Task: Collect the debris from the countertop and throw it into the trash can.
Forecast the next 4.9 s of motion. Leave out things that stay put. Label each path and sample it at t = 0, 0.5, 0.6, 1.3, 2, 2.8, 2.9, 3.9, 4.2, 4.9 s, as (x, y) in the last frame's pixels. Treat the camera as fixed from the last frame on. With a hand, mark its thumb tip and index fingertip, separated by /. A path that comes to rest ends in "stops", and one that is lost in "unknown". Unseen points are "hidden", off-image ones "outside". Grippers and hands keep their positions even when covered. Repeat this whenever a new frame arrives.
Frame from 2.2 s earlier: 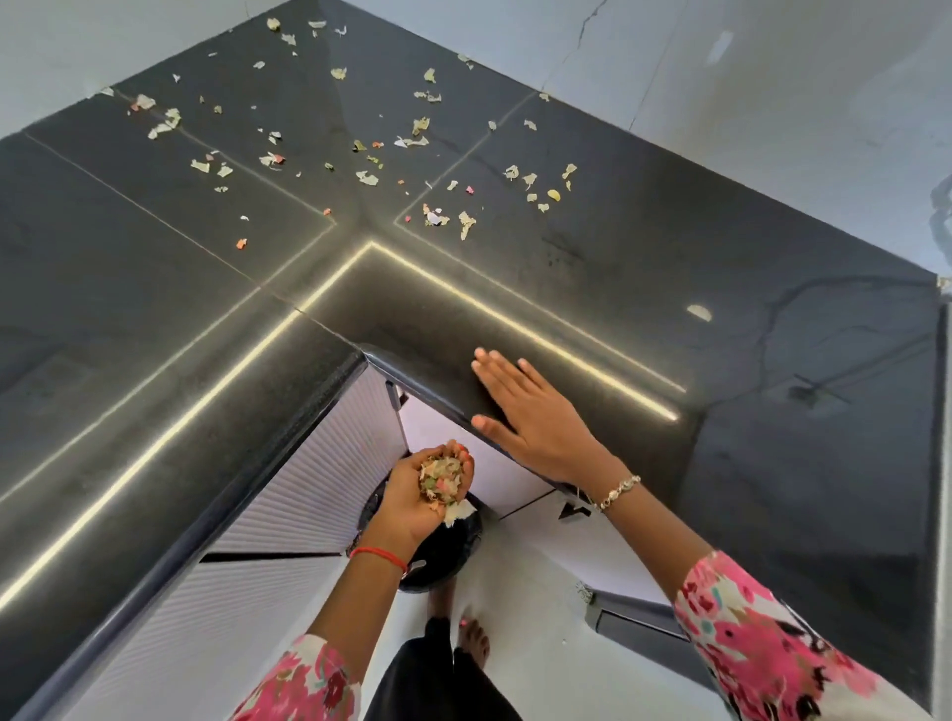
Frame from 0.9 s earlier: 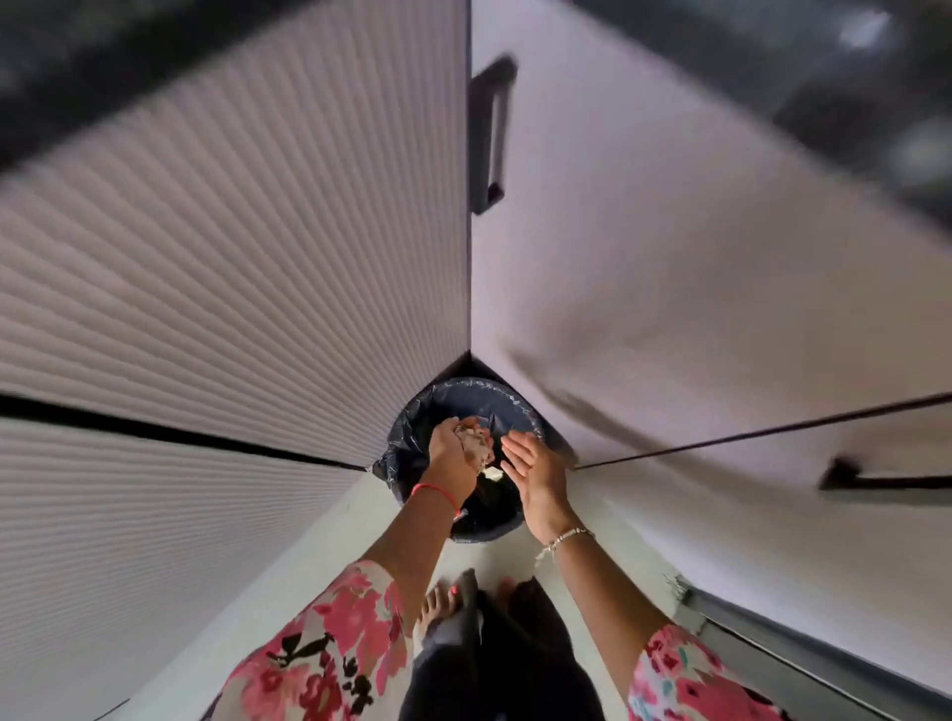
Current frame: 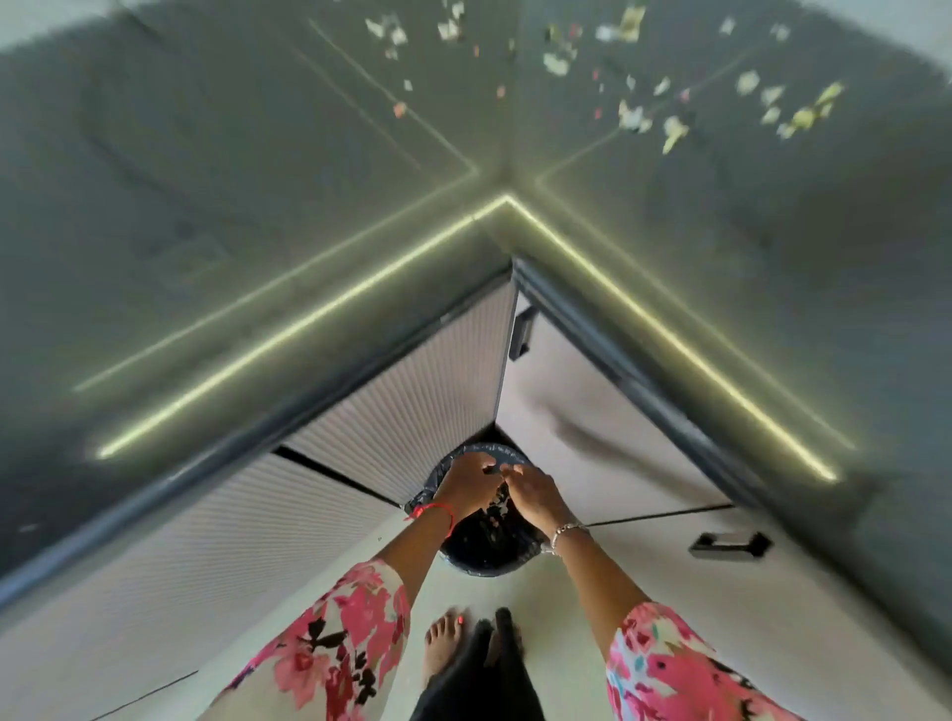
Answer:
loose pale peel flakes: (625, 82) (625, 82) (625, 82) (625, 82) outside outside outside outside outside outside
left hand: (501, 474)/(505, 479) (488, 293)/(497, 296) (482, 232)/(493, 234) (513, 84)/(514, 63) (528, 26)/(518, 11) (540, 5)/outside (538, 3)/outside (536, 3)/outside outside outside
right hand: (511, 467)/(507, 476) (541, 288)/(527, 323) (579, 228)/(562, 236) (739, 90)/(794, 81) (732, 34)/(768, 45) (744, 15)/(781, 8) (700, 13)/outside outside outside outside

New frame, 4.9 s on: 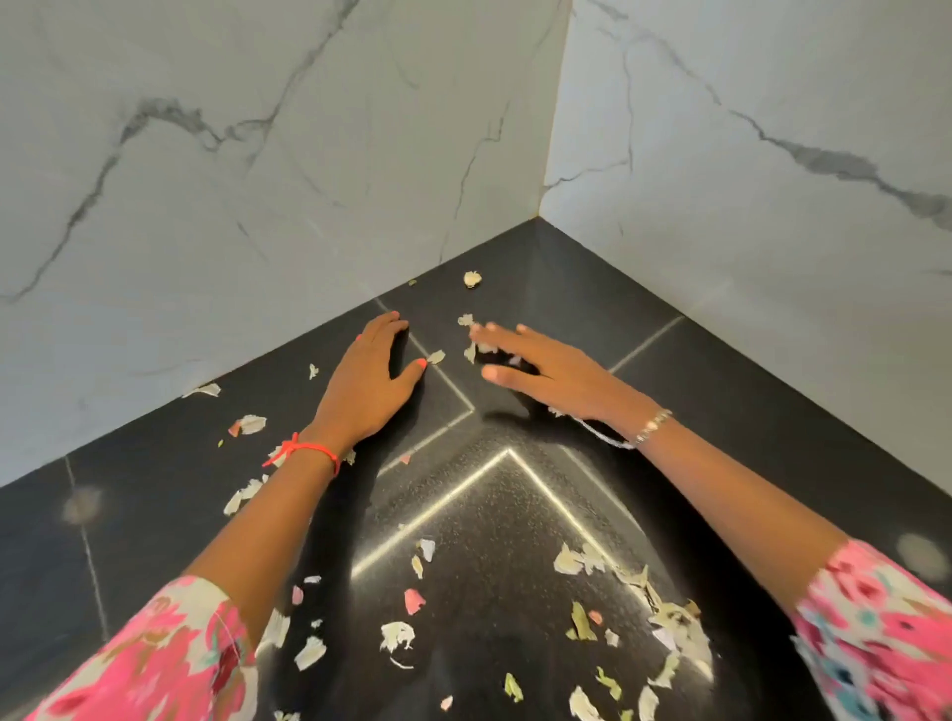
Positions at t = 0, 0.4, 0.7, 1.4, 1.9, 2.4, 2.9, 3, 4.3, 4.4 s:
loose pale peel flakes: (513, 557) (496, 546) (508, 554) (513, 537) (513, 537) (504, 550) (500, 550) (497, 546) (521, 609) (519, 619)
left hand: (423, 357)/(407, 315) (426, 356)/(407, 313) (425, 360)/(409, 314) (435, 303)/(430, 275) (430, 339)/(426, 306) (313, 384)/(318, 351) (243, 395)/(254, 370) (222, 410)/(228, 376) (405, 556)/(412, 532) (387, 571)/(385, 550)
right hand: (485, 373)/(471, 331) (444, 314)/(449, 277) (483, 422)/(450, 406) (539, 343)/(521, 320) (539, 344)/(520, 325) (516, 377)/(521, 333) (513, 394)/(520, 346) (513, 396)/(520, 345) (451, 448)/(435, 410) (433, 476)/(410, 439)

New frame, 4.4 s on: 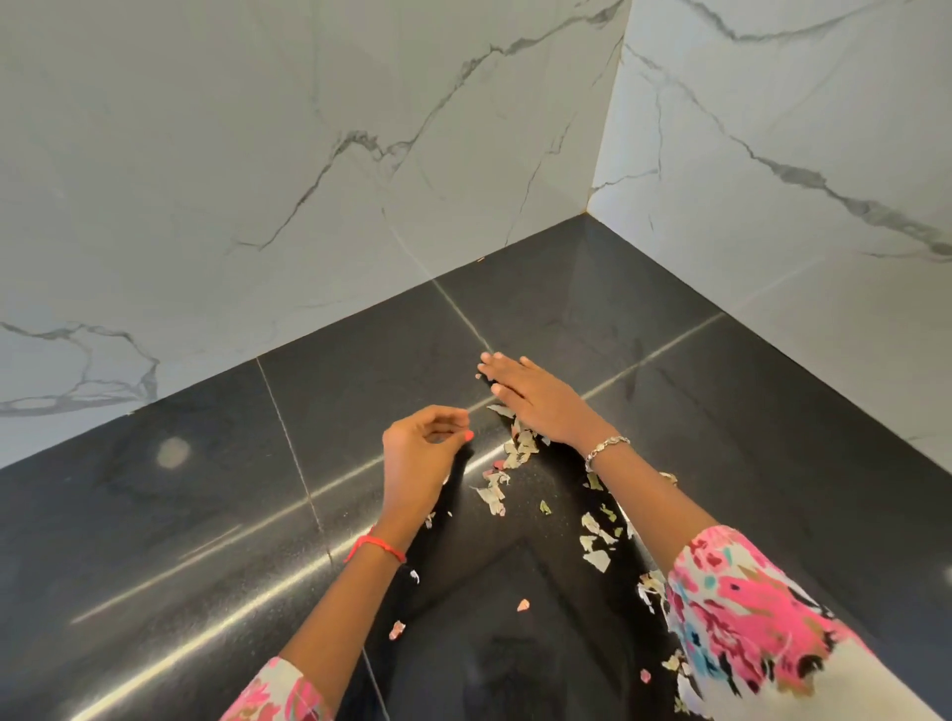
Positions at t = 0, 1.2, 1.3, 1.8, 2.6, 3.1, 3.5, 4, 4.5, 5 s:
loose pale peel flakes: (550, 488) (607, 555) (611, 556) (611, 564) (605, 549) (582, 526) (563, 532) (537, 571) (509, 585) (474, 600)
left hand: (468, 431)/(469, 415) (380, 456)/(399, 430) (365, 448)/(383, 422) (412, 464)/(418, 433) (459, 498)/(429, 448) (460, 496)/(432, 445) (459, 494)/(431, 442) (454, 493)/(432, 440) (432, 488)/(439, 461) (450, 560)/(482, 565)
right hand: (497, 385)/(481, 362) (400, 562)/(395, 510) (354, 605)/(370, 528) (418, 578)/(426, 516) (613, 624)/(713, 630) (538, 570)/(592, 518) (596, 480)/(617, 445) (496, 504)/(488, 468) (505, 625)/(492, 562) (495, 607)/(468, 583)

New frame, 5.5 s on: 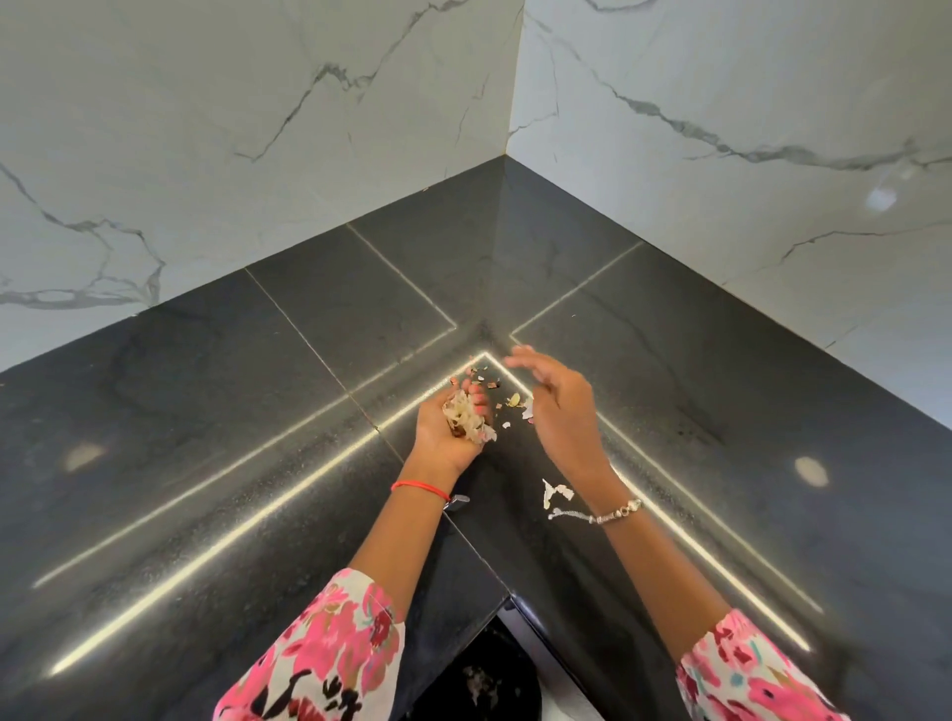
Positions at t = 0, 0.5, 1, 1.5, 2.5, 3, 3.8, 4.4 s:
loose pale peel flakes: (467, 416) (438, 420) (411, 409) (415, 410) (435, 421) (425, 437) (470, 600) (488, 695)
left hand: (466, 387)/(470, 380) (437, 393)/(439, 392) (408, 383)/(406, 382) (413, 386)/(410, 383) (432, 398)/(432, 387) (423, 408)/(424, 403) (477, 545)/(472, 558) (484, 647)/(505, 649)
right hand: (539, 392)/(503, 360) (479, 418)/(548, 402) (446, 374)/(463, 343) (497, 431)/(481, 425) (492, 377)/(469, 366) (465, 461)/(446, 432) (547, 495)/(525, 474) (474, 510)/(452, 477)

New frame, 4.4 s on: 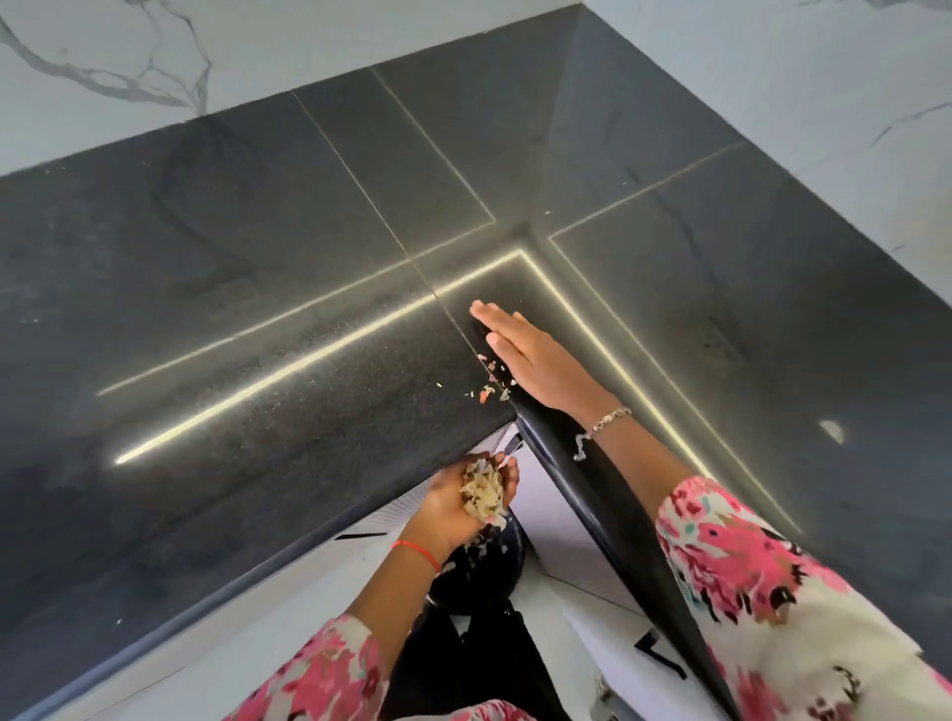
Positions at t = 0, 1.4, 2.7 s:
loose pale peel flakes: (483, 491) (489, 464) (456, 560)
left hand: (485, 457)/(504, 457) (472, 431)/(510, 425) (459, 527)/(479, 531)
right hand: (494, 336)/(477, 307) (508, 429)/(478, 399) (539, 550)/(520, 526)

